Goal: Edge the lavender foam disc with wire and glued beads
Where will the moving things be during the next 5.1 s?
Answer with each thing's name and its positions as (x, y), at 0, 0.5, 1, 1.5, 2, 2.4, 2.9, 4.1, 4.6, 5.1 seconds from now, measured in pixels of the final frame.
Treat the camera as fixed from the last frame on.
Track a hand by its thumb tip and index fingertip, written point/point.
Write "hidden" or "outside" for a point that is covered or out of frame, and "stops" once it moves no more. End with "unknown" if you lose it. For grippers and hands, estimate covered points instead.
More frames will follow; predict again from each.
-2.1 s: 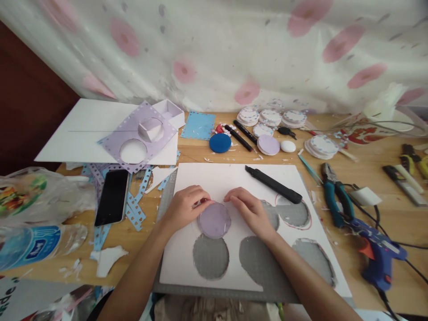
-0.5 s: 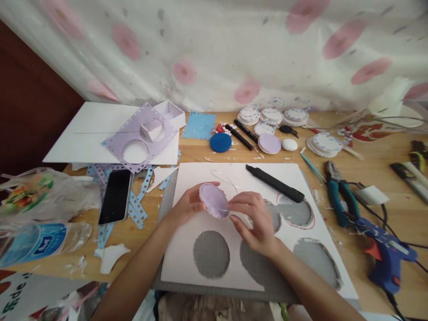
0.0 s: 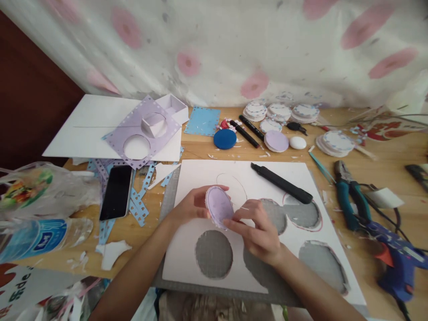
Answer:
lavender foam disc: (219, 207) (219, 206) (220, 205) (220, 203) (223, 206) (222, 208) (217, 214) (221, 217) (218, 215) (219, 228)
thin wire loop: (233, 185) (232, 186) (234, 184) (235, 183) (234, 187) (228, 189) (226, 200) (230, 206) (228, 204) (229, 219)
left hand: (209, 217)/(227, 189) (208, 215)/(227, 189) (209, 213)/(226, 187) (211, 216)/(225, 186) (216, 231)/(225, 185) (201, 213)/(216, 183) (225, 196)/(219, 194) (216, 203)/(218, 194) (219, 195)/(222, 194) (218, 202)/(219, 210)
right hand: (241, 226)/(223, 224) (238, 225)/(224, 224) (240, 220)/(226, 222) (240, 217)/(227, 221) (258, 202)/(263, 194) (235, 195)/(236, 198) (231, 202)/(233, 208) (235, 202)/(230, 202) (231, 204)/(229, 206) (232, 209)/(229, 216)

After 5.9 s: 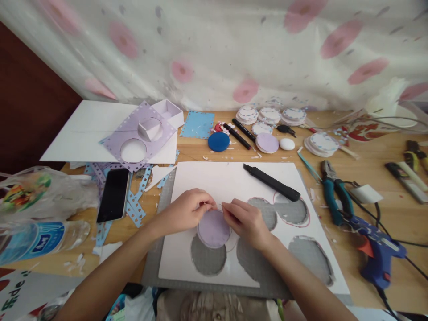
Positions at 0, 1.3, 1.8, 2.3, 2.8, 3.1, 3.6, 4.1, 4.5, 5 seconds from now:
lavender foam disc: (214, 228) (216, 224) (215, 230) (215, 210) (211, 191) (218, 193) (211, 215) (212, 199) (214, 208) (209, 207)
thin wire loop: (225, 225) (224, 223) (225, 225) (218, 196) (213, 191) (215, 193) (216, 207) (223, 187) stops
left hand: (210, 205)/(217, 210) (209, 204)/(211, 210) (211, 208)/(211, 210) (208, 209)/(206, 208) (216, 214)/(219, 212) (208, 210)/(211, 211) (203, 187)/(210, 182) (215, 216)/(212, 181) (215, 219)/(219, 192) (215, 221)/(215, 190)
right hand: (226, 210)/(221, 214) (225, 210)/(221, 212) (226, 211)/(220, 211) (244, 194)/(236, 191) (220, 212)/(216, 209) (219, 214)/(215, 211) (229, 215)/(222, 215) (227, 217)/(218, 213) (227, 219)/(217, 215) (224, 217)/(216, 217)

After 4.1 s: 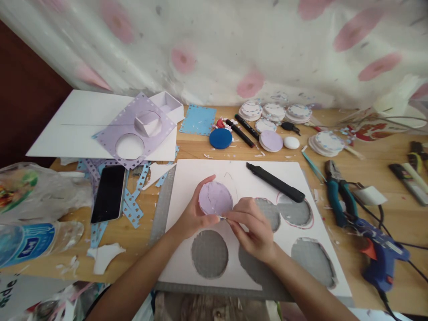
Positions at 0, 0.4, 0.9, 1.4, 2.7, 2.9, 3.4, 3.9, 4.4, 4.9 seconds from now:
lavender foam disc: (215, 201) (218, 211) (212, 210) (214, 210) (210, 203) (210, 198) (213, 208) (215, 195) (212, 196) (213, 199)
thin wire loop: (227, 188) (228, 188) (226, 187) (227, 194) (225, 189) (224, 188) (222, 202) (221, 190) (220, 187) (216, 183)
left hand: (219, 220)/(215, 181) (219, 223)/(222, 193) (219, 225)/(219, 191) (220, 235)/(220, 188) (216, 219)/(215, 187) (217, 214)/(213, 179) (216, 214)/(218, 219) stops
right hand: (232, 221)/(223, 217) (231, 223)/(222, 219) (228, 220)/(220, 220) (225, 227)/(226, 232) (226, 218)/(220, 219) (226, 216)/(222, 218) (227, 217)/(226, 223) (231, 215)/(229, 221) stops

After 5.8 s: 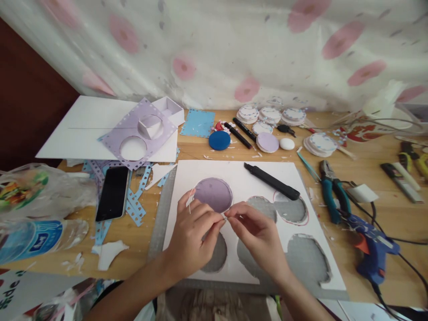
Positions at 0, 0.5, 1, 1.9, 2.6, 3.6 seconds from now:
lavender foam disc: (213, 195) (217, 204) (217, 203) (221, 209) (221, 208) (214, 215)
thin wire loop: (211, 200) (211, 189) (228, 190) (231, 198) (236, 195) (232, 207)
left hand: (219, 218)/(223, 226) (223, 225)/(222, 237) (219, 222)/(217, 232) (225, 227)/(225, 238) (207, 200)/(209, 180) (224, 241)/(216, 197)
right hand: (231, 217)/(227, 217) (229, 223)/(226, 227) (248, 223)/(241, 216) (233, 230)/(233, 236) (236, 229)/(234, 234) (244, 239)/(236, 231)

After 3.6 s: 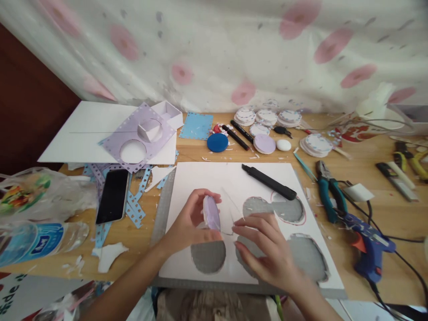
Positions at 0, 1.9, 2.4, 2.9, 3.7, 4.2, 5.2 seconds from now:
lavender foam disc: (211, 215) (210, 196) (210, 194) stops
thin wire loop: (229, 207) (211, 183) (211, 181) stops
blue hot glue gun: (369, 243) hidden (283, 186) (261, 194) stops
left hand: (221, 241)/(214, 198) (213, 206)/(211, 198) (212, 200)/(212, 191) (212, 202)/(211, 190) stops

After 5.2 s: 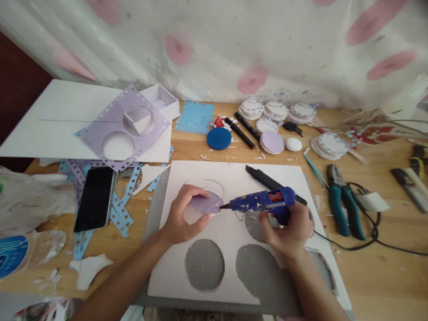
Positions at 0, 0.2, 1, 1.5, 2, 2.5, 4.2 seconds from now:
lavender foam disc: (206, 202) (206, 204) (206, 205) (208, 204) (207, 203) (207, 203) (205, 223)
thin wire loop: (213, 186) (214, 188) (214, 188) (215, 186) (215, 184) (215, 185) (214, 198)
blue hot glue gun: (267, 202) (269, 205) (260, 208) (261, 208) (264, 208) (267, 207) (398, 274)
left hand: (209, 213)/(209, 197) (211, 214)/(209, 197) (215, 217)/(209, 196) (216, 219)/(208, 197) (216, 220)/(208, 195) (215, 220)/(208, 195) (194, 230)/(211, 198)
right hand: (263, 209)/(276, 199) (262, 210)/(277, 200) (258, 213)/(268, 205) (262, 213)/(270, 201) (265, 212)/(274, 202) (270, 211)/(278, 203) unknown

